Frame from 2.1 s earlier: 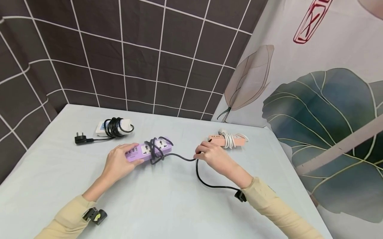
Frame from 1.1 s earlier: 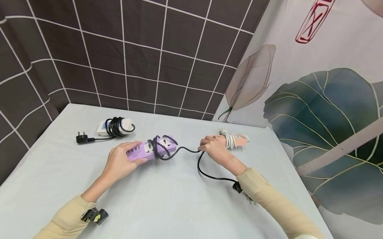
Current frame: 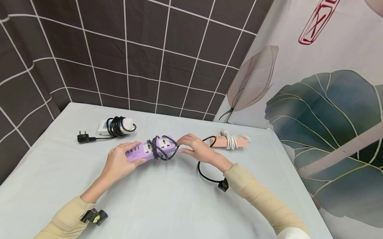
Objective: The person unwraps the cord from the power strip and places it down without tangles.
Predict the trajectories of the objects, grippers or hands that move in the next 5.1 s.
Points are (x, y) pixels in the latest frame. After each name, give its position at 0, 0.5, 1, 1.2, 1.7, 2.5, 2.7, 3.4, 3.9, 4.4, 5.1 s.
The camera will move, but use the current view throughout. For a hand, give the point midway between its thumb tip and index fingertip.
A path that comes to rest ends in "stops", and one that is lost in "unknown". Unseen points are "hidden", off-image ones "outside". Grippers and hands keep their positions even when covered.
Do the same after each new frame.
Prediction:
right hand: (180, 149) (182, 149) (183, 144) (184, 143) (192, 143) (204, 157) (205, 159) (204, 164) (198, 169) (196, 177) (169, 167)

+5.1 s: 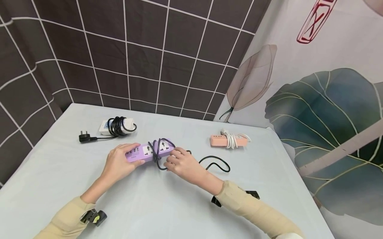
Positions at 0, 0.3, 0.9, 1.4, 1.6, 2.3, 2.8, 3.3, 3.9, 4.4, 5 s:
purple power strip with black cord: (149, 151) (148, 150) (149, 150) (150, 154) (151, 156) (149, 157) (147, 154) (146, 152) (143, 149) stops
left hand: (142, 153) (141, 153) (142, 153) (143, 155) (144, 157) (142, 158) (140, 155) (138, 153) (136, 151) stops
right hand: (169, 166) (173, 163) (182, 159) (186, 152) (189, 149) (196, 144) (203, 152) (206, 159) (207, 167) (205, 168) (206, 157)

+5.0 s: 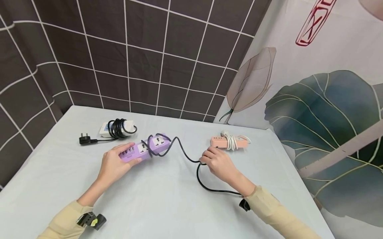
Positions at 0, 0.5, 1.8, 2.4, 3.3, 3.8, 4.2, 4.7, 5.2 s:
purple power strip with black cord: (145, 149) (146, 150) (153, 159) (149, 157) (143, 151) (139, 148) (139, 146) (141, 147) (145, 149)
left hand: (137, 151) (139, 152) (146, 159) (142, 158) (136, 153) (132, 150) (132, 149) (134, 149) (138, 151)
right hand: (207, 159) (205, 156) (200, 141) (207, 138) (222, 146) (223, 155) (219, 160) (209, 168) (200, 180)

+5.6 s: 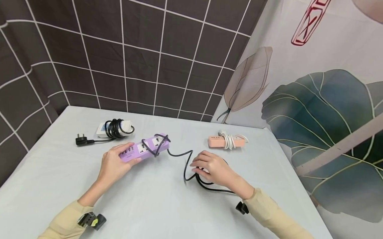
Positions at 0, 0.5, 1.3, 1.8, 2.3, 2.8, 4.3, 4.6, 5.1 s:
purple power strip with black cord: (144, 149) (147, 151) (150, 154) (150, 154) (148, 151) (148, 150) (154, 159) (153, 158) (149, 155)
left hand: (137, 151) (140, 153) (144, 156) (144, 156) (141, 154) (141, 153) unknown
right hand: (194, 169) (187, 148) (172, 150) (172, 151) (179, 154) (185, 152) (193, 141) (195, 142) (197, 148)

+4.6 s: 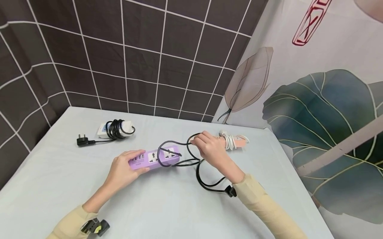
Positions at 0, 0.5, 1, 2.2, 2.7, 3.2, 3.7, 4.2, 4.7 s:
purple power strip with black cord: (154, 159) (149, 155) (143, 148) (147, 148) (151, 150) (154, 157) (151, 160) (145, 161) (135, 163)
left hand: (147, 160) (143, 157) (136, 152) (139, 151) (144, 153) (148, 158) (144, 160) (138, 163) (128, 164)
right hand: (196, 143) (198, 149) (197, 154) (202, 152) (203, 144) (204, 138) (208, 136) (212, 142) (213, 154)

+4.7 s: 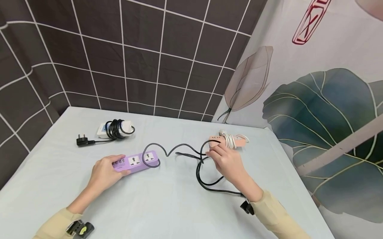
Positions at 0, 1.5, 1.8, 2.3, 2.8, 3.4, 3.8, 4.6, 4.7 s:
purple power strip with black cord: (135, 163) (120, 164) stops
left hand: (128, 164) (114, 168) (113, 167) (114, 166) (114, 160) (109, 152) (105, 148) (83, 127) (82, 124)
right hand: (213, 154) (193, 178) (193, 182) (191, 180) (192, 177) (192, 163) (181, 147) (130, 129) (122, 129)

